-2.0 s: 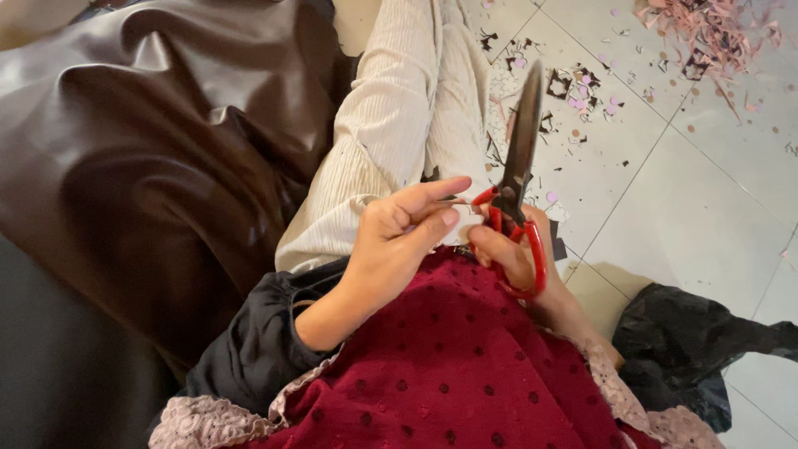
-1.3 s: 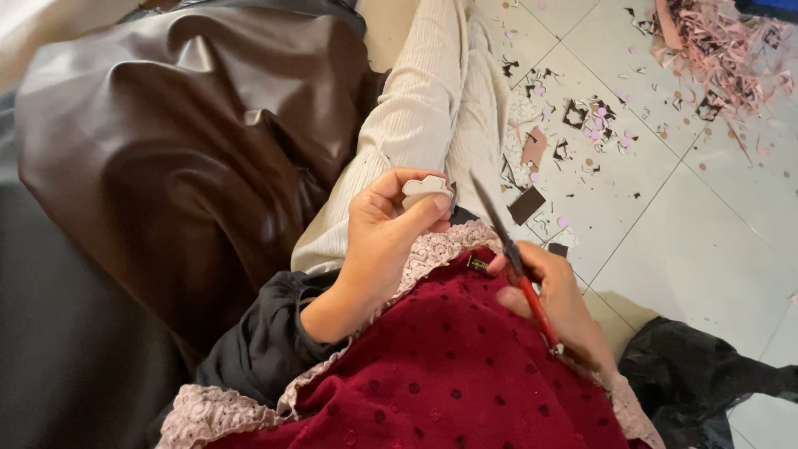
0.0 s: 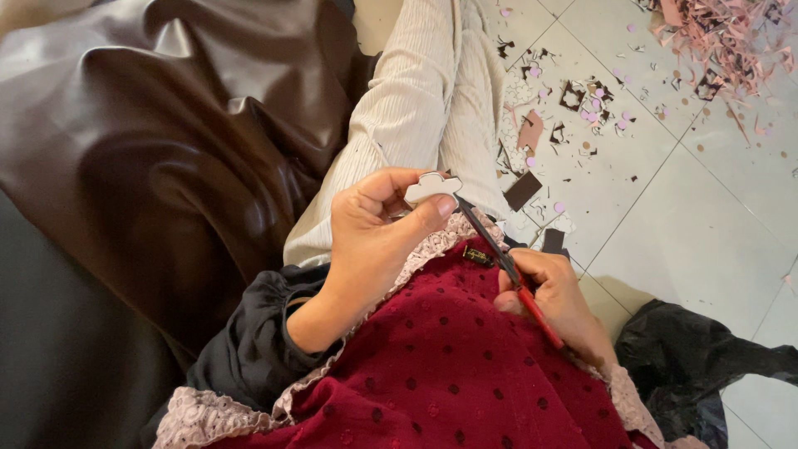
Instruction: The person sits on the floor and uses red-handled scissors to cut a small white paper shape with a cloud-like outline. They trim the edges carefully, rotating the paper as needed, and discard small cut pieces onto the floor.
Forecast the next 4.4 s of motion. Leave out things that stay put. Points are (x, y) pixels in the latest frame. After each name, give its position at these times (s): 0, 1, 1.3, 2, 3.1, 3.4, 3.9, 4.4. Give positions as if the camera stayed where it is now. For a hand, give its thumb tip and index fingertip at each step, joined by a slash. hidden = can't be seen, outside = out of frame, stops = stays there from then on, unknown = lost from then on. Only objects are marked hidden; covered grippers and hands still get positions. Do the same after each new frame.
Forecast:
red-handled scissors: (507, 264) (517, 267) (521, 269) (550, 261) (552, 234) (589, 215) (576, 208) (580, 213)
small white cloud-shaped paper cutout: (433, 190) (431, 196) (436, 203) (444, 211) (442, 179) (485, 200) (494, 214) (488, 210)
left hand: (446, 204)/(443, 182) (435, 209)/(442, 187) (441, 218)/(451, 198) (445, 221)/(452, 217) (439, 190)/(445, 183) (492, 211)/(496, 193) (494, 228)/(495, 213) (498, 222)/(501, 209)
right hand: (489, 303)/(514, 293) (512, 315)/(513, 290) (518, 321)/(518, 289) (549, 316)/(544, 273) (560, 297)/(548, 239) (530, 241)/(561, 223) (508, 224)/(529, 217) (509, 226)/(535, 217)

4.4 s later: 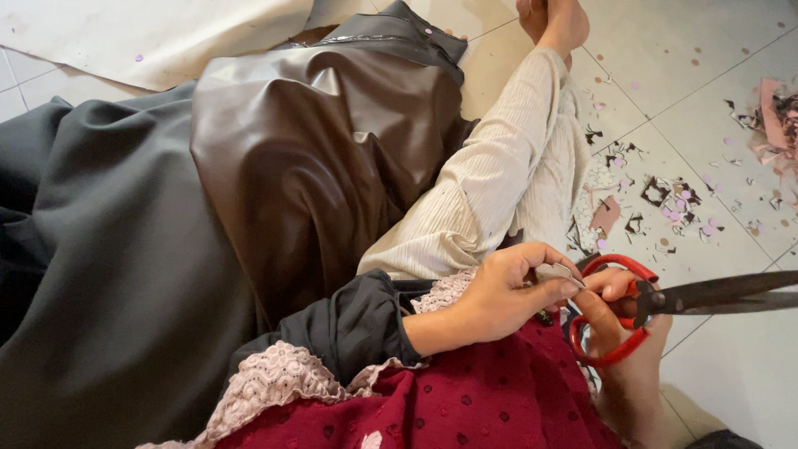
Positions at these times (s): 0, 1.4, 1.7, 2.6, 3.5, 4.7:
red-handled scissors: (657, 301) (615, 296) (614, 287) (562, 312) (569, 310) (599, 298)
small white cloud-shaped paper cutout: (560, 274) (540, 279) (537, 267) (545, 274) (538, 280) hidden
left hand: (570, 286)/(575, 276) (542, 283)/(559, 273) (545, 273)/(545, 271) (550, 275)/(541, 275) (547, 278)/(538, 280) (563, 294)/(545, 293)
right hand: (578, 296)/(607, 294) (554, 295)/(567, 290) (568, 314)/(561, 281) (570, 346)/(526, 311) (580, 361)/(556, 344) (563, 300)/(568, 287)

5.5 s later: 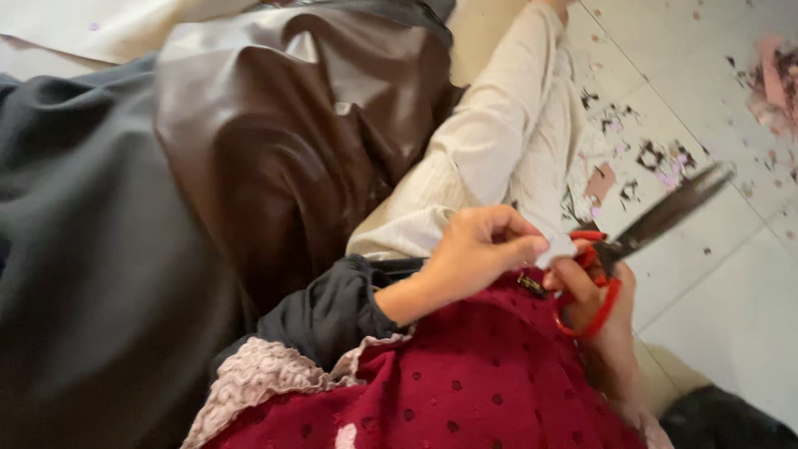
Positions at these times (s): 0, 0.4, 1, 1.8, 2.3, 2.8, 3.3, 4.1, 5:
red-handled scissors: (611, 252) (605, 246) (607, 255) (549, 275) (537, 287) (537, 287) (537, 288) (566, 298) (551, 289)
small white cloud-shaped paper cutout: (556, 251) (543, 250) (532, 250) (507, 206) (506, 203) (509, 207) (507, 210) (506, 217) (531, 242)
left hand: (539, 244)/(535, 243) (517, 221)/(530, 230) (527, 253)/(529, 244) (510, 215)/(502, 208) (511, 215)/(499, 196) (510, 217)/(498, 198) (507, 218)/(497, 202) (511, 230)/(507, 208) (541, 254)/(530, 225)
right hand: (565, 260)/(561, 254) (553, 260)/(557, 252) (550, 264)/(552, 253) (534, 303)/(521, 290) (512, 315)/(523, 310) (519, 319)/(525, 316) (528, 322)/(531, 325) (558, 341)/(578, 329) (564, 339)/(510, 279)

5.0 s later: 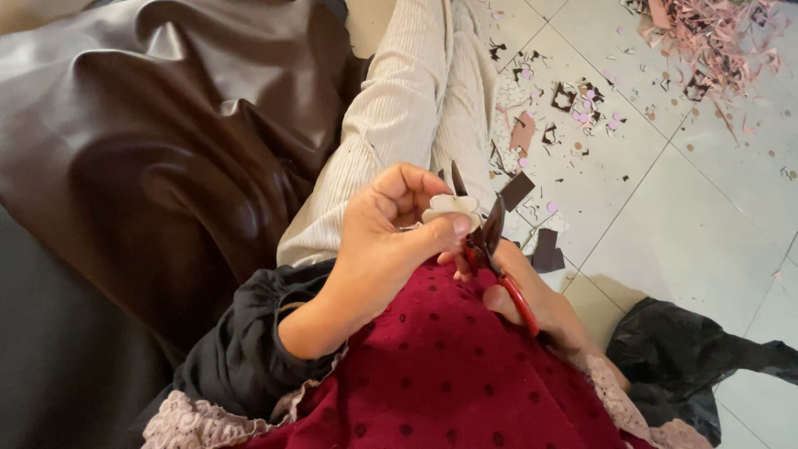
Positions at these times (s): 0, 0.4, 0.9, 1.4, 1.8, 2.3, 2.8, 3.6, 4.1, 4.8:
red-handled scissors: (485, 251) (487, 249) (488, 250) (488, 251) (491, 253) (491, 254) (492, 254) (488, 253) (490, 238) (461, 162)
small white cloud-shaped paper cutout: (451, 212) (459, 224) (471, 228) (477, 228) (474, 232) (473, 232) (469, 233) (458, 228) (444, 207) (429, 185)
left hand: (462, 222)/(447, 194) (467, 233)/(455, 206) (468, 225)/(462, 221) (471, 228)/(462, 222) (465, 229)/(464, 219) (464, 231)/(462, 219) (464, 229)/(463, 219) (459, 222)/(455, 213) (441, 205)/(446, 194) (424, 172)/(424, 171)
right hand: (503, 299)/(448, 248) (502, 292)/(458, 258) (511, 288)/(461, 233) (509, 290)/(449, 239) (516, 290)/(462, 242) (520, 288)/(467, 240) (520, 287)/(494, 279) (516, 281)/(455, 253) (513, 257)/(466, 244) (433, 181)/(432, 192)

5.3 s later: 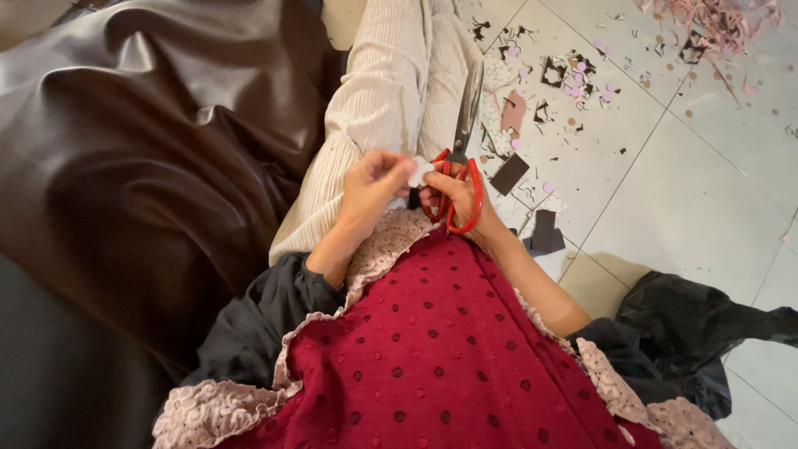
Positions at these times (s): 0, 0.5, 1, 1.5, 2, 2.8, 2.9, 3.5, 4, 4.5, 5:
red-handled scissors: (459, 150) (461, 151) (467, 151) (507, 174) (501, 227) (495, 247) (497, 249) (496, 240) stops
small white cloud-shaped paper cutout: (420, 171) (417, 167) (413, 170) (445, 206) (389, 181) (406, 189) (407, 190) (402, 188) (402, 190) (401, 194) (399, 197)
left hand: (403, 162)/(407, 167) (412, 172)/(408, 170) (406, 167)/(411, 159) (440, 202)/(444, 199) (400, 186)/(398, 172) (411, 210)/(410, 185) (413, 210)/(411, 186) (412, 206)/(407, 183) (414, 205)/(410, 174) (416, 209)/(415, 186) (416, 210)/(413, 184)
right hand: (431, 173)/(431, 176) (431, 173)/(426, 179) (441, 173)/(432, 182) (463, 205)/(460, 211) (475, 250)/(475, 230) (480, 289)/(492, 256) (482, 289)/(495, 260) (490, 292)/(491, 257) (483, 284)/(501, 244) (484, 283)/(506, 251) (480, 281)/(498, 243)

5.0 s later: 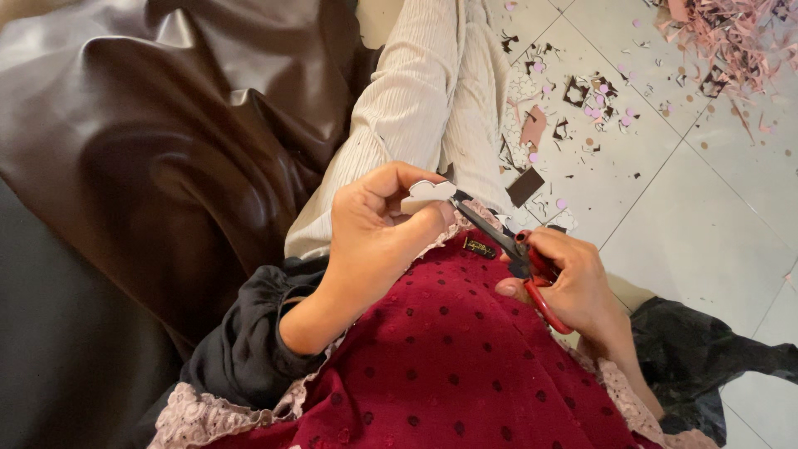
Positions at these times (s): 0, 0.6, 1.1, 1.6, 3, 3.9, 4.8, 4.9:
red-handled scissors: (516, 251) (515, 247) (515, 261) (518, 261) (521, 246) (549, 208) (510, 227) (508, 231)
small white cloud-shaped paper cutout: (428, 196) (430, 194) (429, 206) (428, 206) (432, 195) (430, 159) (463, 234) (462, 238)
left hand: (443, 210)/(443, 184) (445, 209)/(442, 185) (446, 219)/(445, 200) (443, 217)/(444, 198) (446, 205)/(449, 193) (443, 169)/(446, 163) (465, 244)/(462, 232) (462, 247)/(462, 235)
right hand: (495, 291)/(516, 255) (490, 279)/(545, 268) (496, 298)/(508, 271) (498, 300)/(534, 284) (513, 283)/(521, 272) (523, 242)/(527, 229) (481, 246)/(490, 236) (480, 250)/(487, 239)

